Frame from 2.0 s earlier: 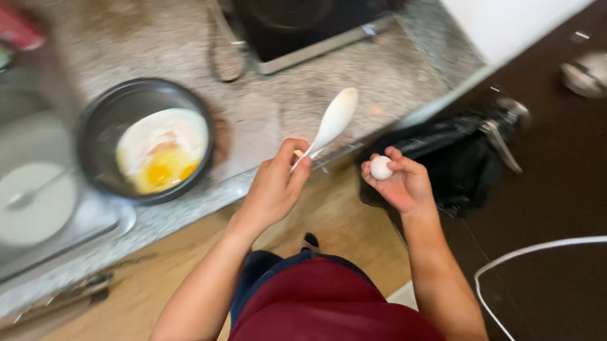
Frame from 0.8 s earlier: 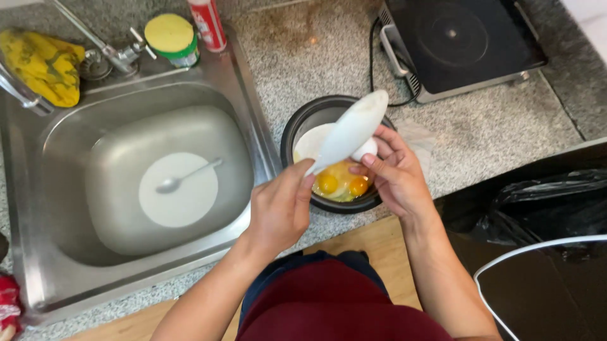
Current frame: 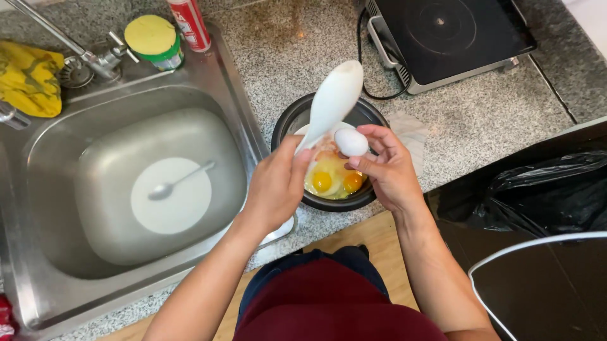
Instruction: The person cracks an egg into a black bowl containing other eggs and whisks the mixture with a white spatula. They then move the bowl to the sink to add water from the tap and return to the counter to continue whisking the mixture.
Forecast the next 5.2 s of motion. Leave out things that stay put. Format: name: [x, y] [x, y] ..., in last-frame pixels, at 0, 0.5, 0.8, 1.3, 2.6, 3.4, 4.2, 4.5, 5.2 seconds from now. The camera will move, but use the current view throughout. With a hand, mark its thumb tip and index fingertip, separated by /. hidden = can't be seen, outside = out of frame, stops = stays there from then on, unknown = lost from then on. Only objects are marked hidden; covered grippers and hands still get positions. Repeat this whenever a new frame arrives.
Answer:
black mixing bowl: [331, 152] [331, 152] [331, 152] [331, 152] [331, 152] [331, 152] [356, 153] [354, 151] [358, 144]
white plastic spatula: [327, 111] [364, 125] [374, 121] [367, 109] [442, 121] [537, 160] [333, 180] [337, 153] [325, 116]
white egg: [351, 142] [354, 153] [356, 151] [358, 139] [422, 160] [510, 193] hidden hidden hidden
left hand: [309, 151]/[310, 137] [353, 167]/[350, 140] [350, 162]/[352, 139] [340, 149]/[345, 131] [425, 152]/[418, 132] [519, 187]/[510, 167] [306, 178]/[306, 180] [312, 152]/[314, 153] [312, 135]/[311, 137]
right hand: [353, 159]/[359, 130] [358, 160]/[358, 131] [354, 159]/[352, 137] [361, 152]/[358, 123] [420, 176]/[427, 147] [516, 192]/[530, 188] [393, 178]/[391, 152] [399, 177]/[396, 162] [400, 164]/[397, 154]

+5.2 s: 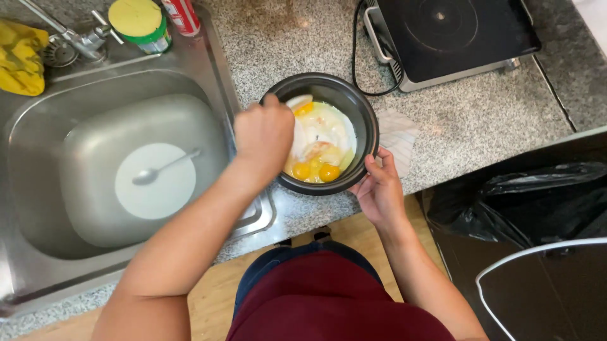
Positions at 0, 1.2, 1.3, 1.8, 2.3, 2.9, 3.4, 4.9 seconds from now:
black mixing bowl: [318, 134] [328, 132] [329, 131] [328, 126] [324, 127] [324, 128] [322, 129] [318, 133]
white plastic spatula: [293, 103] hidden hidden [325, 157] hidden hidden [319, 130] hidden
left hand: [279, 123]/[278, 124] [301, 112]/[296, 112] [297, 118]/[290, 117] [304, 133]/[301, 136] [313, 149]/[307, 147] [294, 140]/[295, 146] [298, 144]/[298, 150] [313, 142]/[307, 146]
right hand: [371, 156]/[370, 146] [374, 147]/[369, 145] [374, 146]/[370, 144] [374, 145]/[370, 142] stops

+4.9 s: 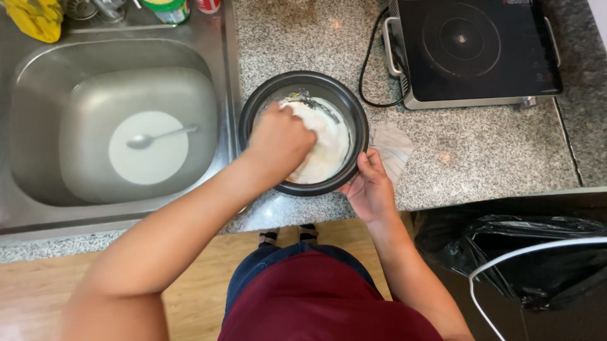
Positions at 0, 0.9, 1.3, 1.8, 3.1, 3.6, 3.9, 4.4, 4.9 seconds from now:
black mixing bowl: [303, 134] [306, 131] [309, 130] [305, 128] [308, 127] [308, 125] [307, 124] [307, 125] [306, 120]
white plastic spatula: hidden [299, 145] [309, 144] [320, 143] hidden hidden [288, 102] [291, 110] [294, 119]
left hand: [300, 142]/[294, 144] [281, 135]/[279, 129] [270, 131]/[270, 134] [296, 150]/[294, 151] [272, 133]/[268, 132] [314, 155]/[314, 157] [273, 124]/[274, 128] [281, 110]/[281, 113] [270, 130]/[275, 131]
right hand: [365, 154]/[361, 157] [366, 154]/[363, 154] [365, 153]/[362, 150] [364, 151]/[361, 149] [366, 148]/[362, 149] [365, 149]/[362, 149] [363, 148]/[362, 150] [364, 149]/[361, 150] [363, 138]/[361, 136]

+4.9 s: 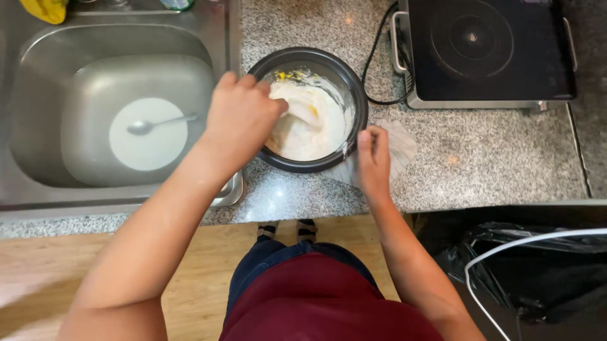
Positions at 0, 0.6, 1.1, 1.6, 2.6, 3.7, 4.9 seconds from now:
black mixing bowl: [304, 110] [294, 103] [291, 107] [288, 113] [133, 86] [101, 89] [93, 91]
white plastic spatula: [292, 108] [299, 112] [292, 111] [283, 115] [115, 110] [80, 97] [74, 100]
pale striped cloth: [390, 152] [368, 159] [309, 191] [382, 158] [375, 154] stops
left hand: [268, 117]/[273, 119] [271, 128]/[280, 119] [265, 125]/[274, 116] [253, 125]/[265, 120] [85, 101]/[98, 97] [57, 93]/[69, 96] [54, 95]/[64, 97]
right hand: [365, 134]/[364, 131] [363, 152]/[383, 132] [293, 191]/[309, 190] [377, 160]/[399, 153] [177, 113]/[188, 104] outside outside

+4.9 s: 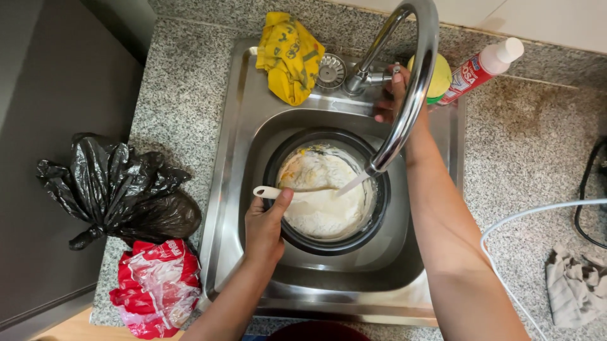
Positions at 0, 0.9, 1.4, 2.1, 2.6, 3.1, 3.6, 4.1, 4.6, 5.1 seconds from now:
black mixing bowl: [325, 191] [323, 190] [323, 191] [382, 220] [492, 275] [531, 265] stops
white plastic spatula: [302, 197] [297, 193] [296, 194] [352, 210] [463, 255] [531, 285] [537, 280] [543, 275] hidden hidden
left hand: [286, 193]/[283, 188] [281, 191]/[279, 186] [280, 191]/[277, 186] [339, 202]/[337, 191] [462, 239]/[458, 234] [520, 278]/[525, 264] [566, 257]/[564, 239] [527, 272]/[514, 267] [553, 281]/[539, 277] [561, 251]/[550, 240]
right hand: [396, 74]/[392, 68] [395, 73]/[393, 68] [392, 67]/[390, 71] [470, 173]/[469, 154] [549, 311]/[543, 291] [587, 314]/[584, 293] [582, 315]/[576, 302] stops

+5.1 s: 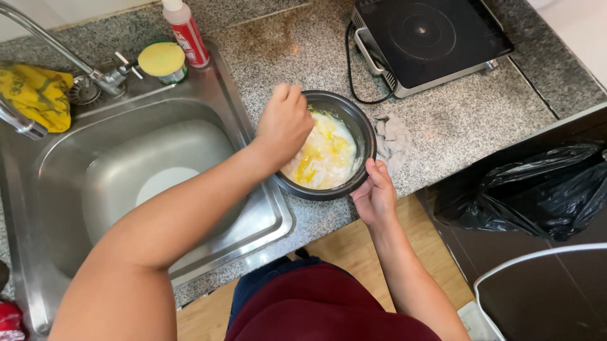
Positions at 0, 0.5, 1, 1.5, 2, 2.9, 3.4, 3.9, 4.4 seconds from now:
black mixing bowl: [321, 145] [317, 147] [320, 142] [320, 142] [317, 143] [320, 142] [322, 142] [319, 140] [306, 143]
white plastic spatula: hidden hidden [311, 140] [312, 156] [314, 169] [321, 136] [304, 140] [302, 131] hidden
left hand: [299, 123]/[292, 120] [307, 124]/[302, 119] [308, 128]/[303, 127] [286, 123]/[280, 121] [289, 165]/[295, 157] [304, 138]/[300, 135] [286, 140]/[284, 140] [285, 135]/[281, 133] [304, 154]/[300, 150]
right hand: [372, 160]/[368, 160] [371, 160]/[367, 162] [373, 158]/[367, 160] [373, 159]/[367, 159] [373, 160]/[368, 162] [375, 160]/[369, 161] [374, 160]/[370, 162] [359, 159]/[359, 146] [350, 156]/[352, 148]

